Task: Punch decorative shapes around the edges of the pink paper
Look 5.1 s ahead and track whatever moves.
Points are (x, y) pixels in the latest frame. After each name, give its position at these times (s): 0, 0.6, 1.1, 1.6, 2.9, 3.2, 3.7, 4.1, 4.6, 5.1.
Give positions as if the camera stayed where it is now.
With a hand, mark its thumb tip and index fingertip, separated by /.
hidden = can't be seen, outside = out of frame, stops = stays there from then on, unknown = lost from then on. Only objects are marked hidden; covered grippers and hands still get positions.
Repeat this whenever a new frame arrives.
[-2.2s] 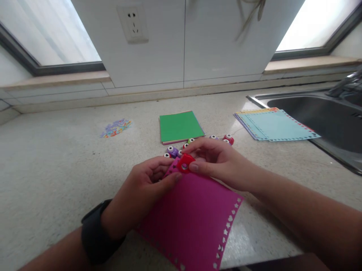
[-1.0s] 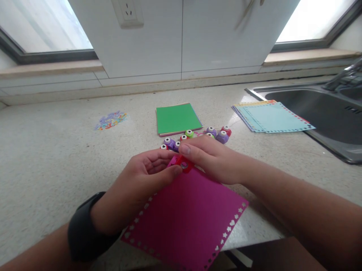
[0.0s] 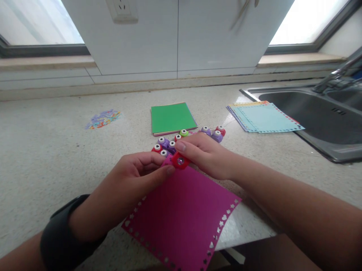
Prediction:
pink paper sheet: (180, 213) (185, 217) (185, 215) (178, 219) (178, 218) (178, 217) (179, 216) (188, 217) (170, 213) (176, 245)
red craft punch: (180, 160) (180, 161) (179, 162) (177, 166) (180, 163) (179, 166) (181, 162) (185, 153) (177, 153) (200, 183)
left hand: (176, 169)/(178, 167) (175, 167)/(177, 168) (176, 168)/(181, 164) (174, 169)/(183, 165) (175, 169)/(180, 163) (176, 168)/(183, 167) (179, 175)/(182, 172) (177, 172)/(177, 169) (168, 168)/(170, 169) (188, 187)/(185, 206)
right hand: (170, 145)/(191, 162) (170, 146)/(186, 165) (169, 146)/(185, 166) (165, 157)/(187, 169) (169, 149)/(187, 167) (167, 153)/(185, 170) (170, 149)/(194, 163) (178, 136)/(192, 158) (172, 140)/(177, 156) (190, 167)/(200, 183)

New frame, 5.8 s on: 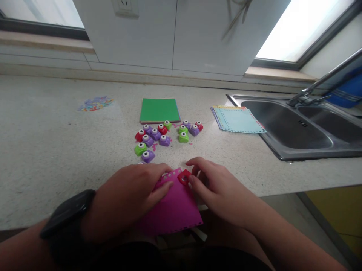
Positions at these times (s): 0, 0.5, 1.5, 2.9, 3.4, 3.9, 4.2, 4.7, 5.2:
pink paper sheet: (170, 207) (173, 206) (174, 204) (180, 207) (181, 212) (182, 208) (183, 211) (174, 214) (168, 215)
left hand: (171, 180)/(170, 183) (173, 177)/(176, 176) (174, 180)/(181, 187) (174, 185)/(175, 193) (173, 184)/(174, 193) (179, 184)/(177, 193) (175, 184)/(174, 194) (179, 183)/(180, 179) (182, 185)/(181, 181)
right hand: (190, 177)/(184, 169) (193, 183)/(187, 178) (194, 183)/(186, 178) (196, 186)/(185, 180) (193, 186)/(185, 181) (194, 186)/(185, 180) (193, 185)/(185, 182) stops

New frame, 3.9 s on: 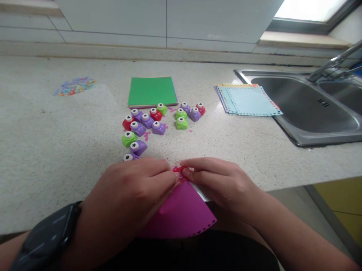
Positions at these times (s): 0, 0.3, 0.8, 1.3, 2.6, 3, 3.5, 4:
pink paper sheet: (176, 213) (178, 216) (167, 220) (159, 222) hidden hidden (142, 170) (125, 147)
red craft punch: (180, 172) (181, 172) (180, 173) (183, 174) (210, 140) stops
left hand: (173, 183)/(172, 192) (168, 182)/(168, 194) (174, 180)/(176, 175) (177, 184)/(177, 177) unknown
right hand: (193, 183)/(182, 176) (191, 183)/(181, 179) (192, 184)/(183, 179) (194, 185)/(183, 182) (238, 157)/(219, 155) (244, 232)/(207, 194) (196, 197)/(189, 175) (172, 165)/(165, 149)

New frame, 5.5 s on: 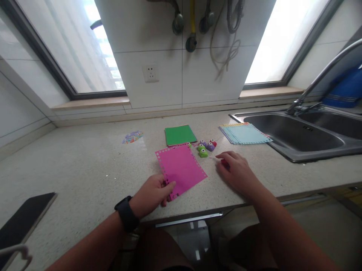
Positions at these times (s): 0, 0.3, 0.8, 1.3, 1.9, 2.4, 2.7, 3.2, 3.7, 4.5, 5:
pink paper sheet: (180, 170) (180, 165) (173, 156) (167, 159) (166, 161) (165, 157) (164, 158) (165, 149) (178, 157) (175, 154) (175, 153)
green craft punch: (203, 154) (203, 154) (212, 150) (193, 179) (193, 179) (193, 178) (194, 176) (196, 182) (193, 184) (184, 185) (184, 186)
left hand: (178, 183)/(172, 193) (179, 184)/(178, 190) (175, 176)/(173, 182) (173, 176)/(171, 182) (174, 176)/(172, 185) (174, 177)/(174, 185) (175, 177)/(174, 185) (175, 178)/(176, 186) (176, 180)/(173, 194) (176, 179)/(175, 190) (176, 180)/(175, 191)
right hand: (221, 164)/(216, 159) (215, 157)/(210, 150) (210, 156)/(215, 150) (197, 176)/(200, 175) (193, 181)/(189, 174) (194, 182)/(191, 174) (194, 182)/(193, 172) (193, 196)/(195, 178) (191, 192)/(187, 180) (181, 186)/(180, 187) (181, 186)/(179, 188)

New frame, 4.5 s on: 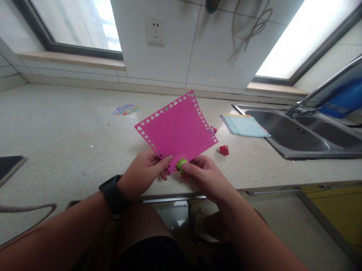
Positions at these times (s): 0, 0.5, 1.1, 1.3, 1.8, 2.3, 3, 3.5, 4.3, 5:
pink paper sheet: (176, 131) (177, 130) (177, 130) (177, 130) (178, 130) (174, 128) (187, 147) (186, 147) (190, 150) (175, 133)
green craft punch: (182, 165) (182, 166) (182, 167) (182, 167) (183, 168) (208, 151) (214, 151) stops
left hand: (174, 157)/(171, 169) (174, 158)/(171, 170) (176, 160)/(174, 171) (176, 160)/(174, 172) (176, 160)/(173, 171) (170, 152)/(171, 159) (166, 150)/(171, 162) (167, 151)/(173, 161) (175, 160)/(173, 170) (170, 148)/(167, 154)
right hand: (180, 165)/(177, 166) (180, 165)/(176, 168) (180, 166)/(178, 169) (179, 166)/(178, 168) (180, 169)/(179, 168) (209, 149)/(205, 154) (221, 143)/(213, 145) (205, 152)/(202, 154) (210, 152)/(206, 150) (226, 142)/(221, 140)

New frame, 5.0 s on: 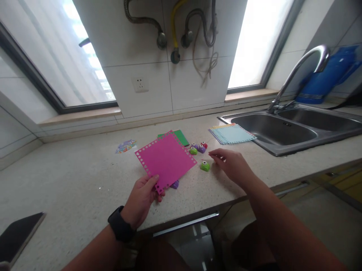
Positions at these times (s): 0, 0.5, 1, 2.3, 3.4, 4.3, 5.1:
pink paper sheet: (166, 160) (165, 159) (168, 160) (162, 164) (148, 176) hidden (167, 160)
purple craft punch: (195, 147) (195, 147) (196, 146) (182, 183) (186, 190) (188, 188) (184, 183)
left hand: (163, 175)/(163, 180) (162, 175)/(163, 180) (163, 175)/(165, 181) (166, 181)/(165, 183) (165, 183)/(165, 180) unknown
right hand: (213, 156)/(209, 155) (203, 146)/(202, 147) (191, 144)/(193, 145) (184, 182)/(183, 180) (183, 202)/(183, 179) (184, 198)/(186, 182) (183, 184)/(182, 185)

